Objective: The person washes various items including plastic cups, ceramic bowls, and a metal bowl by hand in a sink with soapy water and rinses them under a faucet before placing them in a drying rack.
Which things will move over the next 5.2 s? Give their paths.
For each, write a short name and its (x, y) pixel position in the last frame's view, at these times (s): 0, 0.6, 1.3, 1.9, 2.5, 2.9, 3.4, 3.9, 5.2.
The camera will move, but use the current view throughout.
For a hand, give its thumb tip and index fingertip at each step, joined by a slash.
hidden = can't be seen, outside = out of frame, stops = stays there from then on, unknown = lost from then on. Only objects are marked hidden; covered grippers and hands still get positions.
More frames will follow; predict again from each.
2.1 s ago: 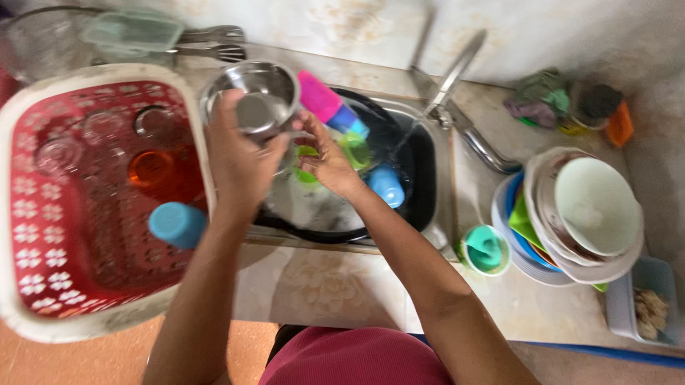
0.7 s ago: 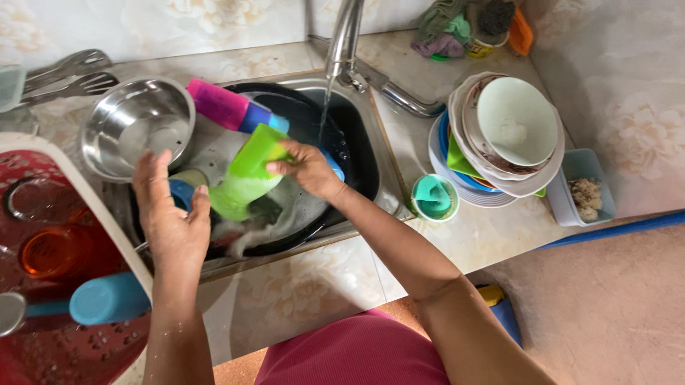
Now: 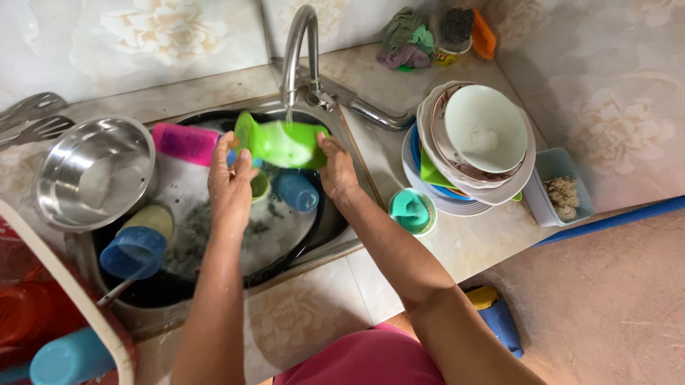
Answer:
green plastic footed cup: (283, 143) (298, 148) (281, 131) (291, 147) (288, 143) (290, 135) (271, 128) (267, 112) (271, 117)
left hand: (246, 154)/(232, 136) (295, 128)/(283, 127) (292, 120)/(254, 97) (258, 114)/(260, 113) (261, 111)/(278, 114) (258, 110)/(265, 110) (241, 116)/(256, 118) (244, 98)/(265, 93) (243, 107)/(263, 98)
right hand: (320, 134)/(313, 133) (325, 137)/(316, 144) (316, 130)/(300, 138) (271, 113)/(281, 116) (310, 135)/(293, 132) (295, 137)/(303, 121) (306, 141)/(298, 137) (269, 138)/(259, 134) (271, 126)/(265, 124)

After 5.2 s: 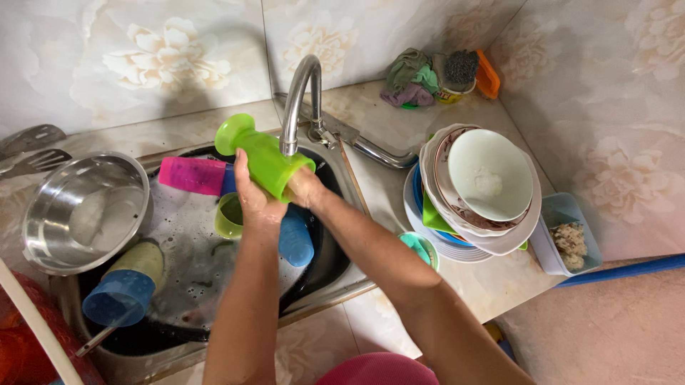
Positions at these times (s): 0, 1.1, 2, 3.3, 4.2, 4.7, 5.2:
green plastic footed cup: (267, 159) (246, 158) (246, 151) (236, 156) (260, 162) (249, 161) (270, 173)
left hand: (238, 153)/(259, 142) (219, 147)/(248, 141) (218, 151)/(246, 138) (234, 151)/(199, 152) (236, 153)/(261, 147) (222, 150)/(250, 146) (241, 154)/(265, 154)
right hand: (267, 165)/(262, 163) (258, 184)/(247, 174) (253, 173)/(248, 160) (287, 175)/(275, 164) (267, 180)/(256, 169) (281, 201)/(272, 194) (267, 185)/(261, 177)

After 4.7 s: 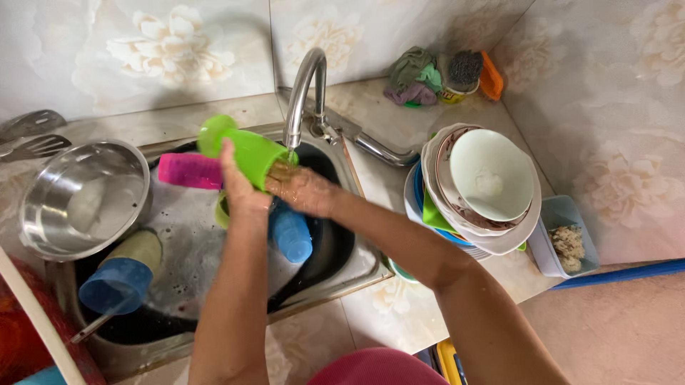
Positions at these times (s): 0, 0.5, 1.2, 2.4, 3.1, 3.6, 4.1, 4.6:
green plastic footed cup: (250, 153) (271, 166) (264, 152) (274, 150) (293, 178) (282, 185) (281, 180) (280, 173)
left hand: (224, 140)/(251, 137) (243, 145)/(267, 146) (238, 140)/(262, 136) (250, 141)/(270, 138) (280, 160)/(283, 157) (297, 182)/(279, 148) (286, 170)/(271, 151) (240, 162)/(280, 149)
right hand: (282, 193)/(273, 186) (267, 177)/(262, 170) (259, 157)/(253, 151) (262, 172)/(259, 167) (290, 146)/(289, 140) (278, 161)/(265, 140) (289, 165)/(293, 127) (308, 162)/(299, 141)

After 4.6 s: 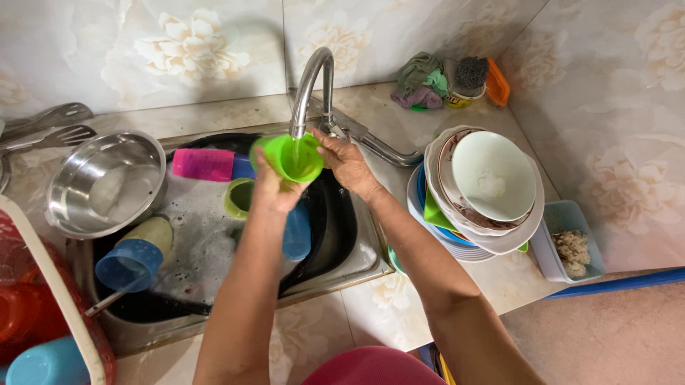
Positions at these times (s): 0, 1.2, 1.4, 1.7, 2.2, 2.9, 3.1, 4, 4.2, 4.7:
green plastic footed cup: (291, 158) (47, 342) (77, 338) stops
translucent blue plastic tumbler: (128, 265) (128, 265) (128, 265) (128, 265) (194, 225) (275, 176) (290, 163) (299, 153) (307, 159) (291, 152)
left hand: (255, 148)/(293, 138) (69, 356)/(13, 349) (97, 364)/(65, 346) outside (149, 288)/(115, 259) (262, 240)/(226, 195) (259, 198)/(240, 181) (302, 157)/(284, 135) (305, 154)/(300, 140) (265, 134)/(261, 129)
right hand: (318, 150)/(311, 131) (82, 358)/outside (107, 328)/(29, 344) (184, 213)/(170, 206) (215, 204)/(212, 198) (299, 170)/(297, 167) (311, 164)/(308, 162) (325, 149)/(327, 144) (331, 146)/(330, 148) (322, 146)/(315, 148)

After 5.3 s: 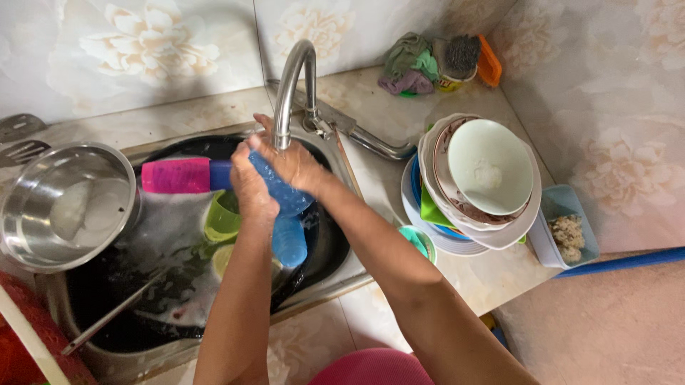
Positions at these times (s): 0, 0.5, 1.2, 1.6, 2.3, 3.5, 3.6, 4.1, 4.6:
translucent blue plastic tumbler: (280, 184) (265, 157) (263, 162) (278, 177) (259, 170) (270, 159) (267, 162) (276, 164) (249, 161)
left hand: (241, 147)/(257, 143) (230, 151)/(240, 147) (223, 149)/(242, 138) (237, 154)/(269, 145) (241, 151)/(260, 153) (252, 152)/(267, 143) (259, 149)/(245, 146) (261, 151)/(245, 157) (230, 136)/(226, 143)
right hand: (255, 147)/(262, 123) (264, 177)/(280, 145) (257, 173)/(273, 134) (251, 145)/(247, 112) (268, 159)/(268, 143) (257, 166)/(251, 161) (262, 181)/(261, 171) (271, 180)/(264, 166) (270, 179)/(268, 173)

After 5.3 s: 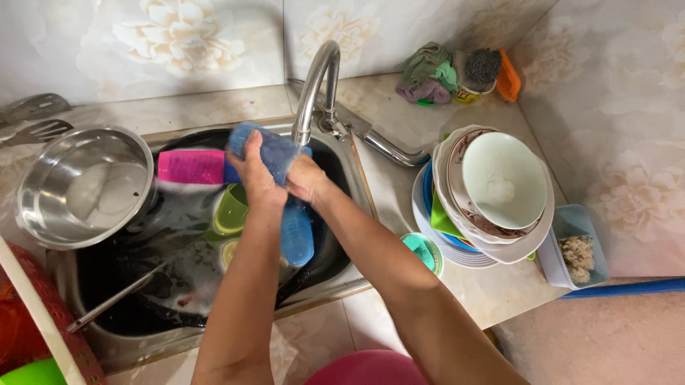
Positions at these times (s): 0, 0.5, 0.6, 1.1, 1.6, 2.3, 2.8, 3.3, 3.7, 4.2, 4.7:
translucent blue plastic tumbler: (269, 151) (258, 149) (262, 152) (289, 162) (274, 156) (288, 157) (284, 156) (288, 156) (281, 162) stops
left hand: (256, 134)/(238, 132) (247, 130)/(212, 136) (245, 142)/(229, 152) (271, 149)/(260, 151) (260, 138)/(251, 141) (264, 137)/(263, 135) (265, 140)/(270, 133) (264, 136)/(277, 135) (270, 141)/(241, 141) (261, 144)/(259, 150) (267, 149)/(260, 143)
right hand: (268, 155)/(260, 154) (302, 164)/(296, 161) (307, 158)/(299, 158) (281, 173)/(277, 165) (282, 180)/(276, 169) (279, 172)/(277, 162) (276, 174)/(271, 161) (278, 168)/(275, 159) (289, 190)/(277, 173) (282, 175)/(274, 169) (269, 167)/(267, 160)

